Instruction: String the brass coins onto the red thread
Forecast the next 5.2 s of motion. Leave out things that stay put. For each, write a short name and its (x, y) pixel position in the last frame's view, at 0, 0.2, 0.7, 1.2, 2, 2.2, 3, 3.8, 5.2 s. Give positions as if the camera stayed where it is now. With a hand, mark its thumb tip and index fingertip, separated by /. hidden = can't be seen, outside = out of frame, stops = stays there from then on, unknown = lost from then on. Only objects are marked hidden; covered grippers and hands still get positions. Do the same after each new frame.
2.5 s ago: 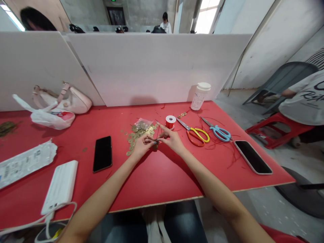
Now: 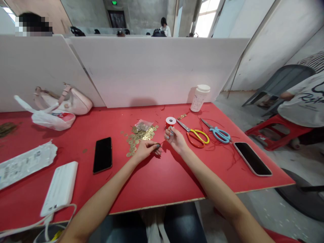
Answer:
red thread with strung brass coins: (158, 146) (157, 145) (163, 154) (157, 144) (168, 158) (169, 158) (149, 138) (153, 141) (157, 140)
left hand: (162, 145)/(161, 150) (160, 145)/(160, 149) (167, 151)/(167, 155) (159, 142)/(160, 144) (166, 158)/(171, 157) (166, 158)/(171, 157) (150, 136)/(152, 137) (154, 138)/(155, 140) (155, 143)/(159, 144)
right hand: (169, 127)/(171, 133) (166, 129)/(169, 132) (154, 151)/(147, 141) (155, 146)/(154, 146) (155, 144)/(153, 140) (156, 143)/(154, 143) (161, 138)/(161, 139) (171, 126)/(170, 129) (157, 137)/(159, 140)

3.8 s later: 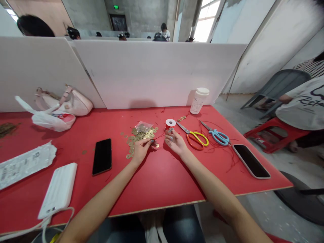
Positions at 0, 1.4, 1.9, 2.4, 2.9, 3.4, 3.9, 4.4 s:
left hand: (154, 139)/(155, 142) (155, 144)/(160, 145) (156, 145)/(159, 147) (159, 145)/(158, 149) (156, 143)/(159, 145) (156, 146)/(158, 146) (156, 147)/(159, 147) (157, 148)/(160, 150)
right hand: (171, 128)/(170, 131) (157, 139)/(159, 142) (160, 139)/(155, 139) (159, 141)/(155, 141) (160, 138)/(162, 137) (156, 141)/(158, 143) stops

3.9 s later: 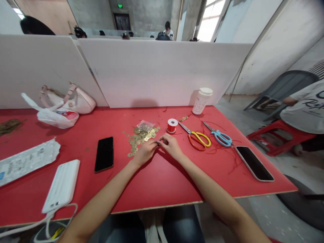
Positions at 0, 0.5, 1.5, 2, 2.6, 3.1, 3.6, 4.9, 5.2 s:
right hand: (158, 141)/(160, 143) (158, 141)/(160, 145) (159, 142)/(160, 146) (159, 141)/(160, 145) (161, 139)/(159, 140) (160, 139)/(158, 140) (160, 140)/(156, 141) (168, 132)/(168, 130) (169, 130)/(170, 130)

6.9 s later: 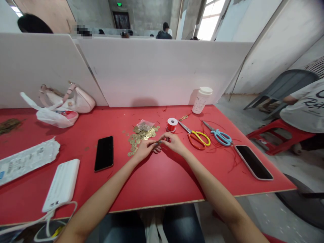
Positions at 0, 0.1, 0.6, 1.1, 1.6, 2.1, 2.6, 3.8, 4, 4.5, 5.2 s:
left hand: (160, 143)/(161, 146) (160, 144)/(161, 146) (159, 143)/(161, 147) (160, 144)/(161, 146) (158, 141)/(159, 145) (158, 140)/(158, 144) (157, 140)/(158, 144) (157, 141)/(160, 143) (157, 139)/(158, 142) (157, 140)/(155, 140) (157, 140)/(155, 143)
right hand: (162, 141)/(160, 142) (162, 141)/(160, 142) (162, 141)/(160, 142) (162, 141)/(160, 143) (163, 138)/(161, 141) (163, 136)/(164, 139) (165, 136)/(162, 138) (159, 139)/(161, 123) (158, 140)/(162, 123) (159, 140)/(162, 123) (160, 138)/(161, 137)

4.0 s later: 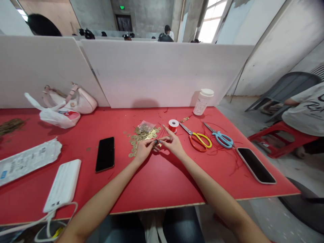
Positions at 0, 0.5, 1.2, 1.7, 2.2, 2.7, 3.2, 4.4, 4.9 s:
left hand: (158, 141)/(159, 144) (158, 141)/(156, 141) (158, 141)/(156, 144) (159, 143)/(157, 144) (160, 143)/(158, 144) (160, 145)/(156, 145) (160, 145)/(157, 146) stops
right hand: (160, 141)/(163, 125) (160, 142)/(163, 125) (161, 140)/(162, 138) (158, 143)/(159, 142) (159, 142)/(161, 142) (158, 142)/(159, 139) (159, 142)/(156, 143) (162, 141)/(161, 144) (162, 141)/(161, 144)

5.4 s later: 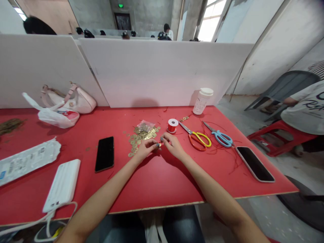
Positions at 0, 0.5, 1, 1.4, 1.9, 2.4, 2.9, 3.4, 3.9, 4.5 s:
left hand: (161, 145)/(158, 147) (160, 143)/(157, 146) (159, 141)/(157, 144) (157, 142)/(156, 144) (155, 141)/(155, 143) (159, 143)/(158, 147) (159, 146)/(158, 150) (161, 149)/(162, 144) (158, 142)/(160, 138) (159, 143)/(156, 144)
right hand: (162, 139)/(160, 142) (164, 136)/(165, 141) (164, 135)/(164, 132) (161, 139)/(161, 130) (160, 141)/(159, 142) (159, 140)/(158, 140) (160, 143)/(160, 144) (166, 136)/(165, 137) (166, 135)/(166, 136) (159, 141)/(158, 143)

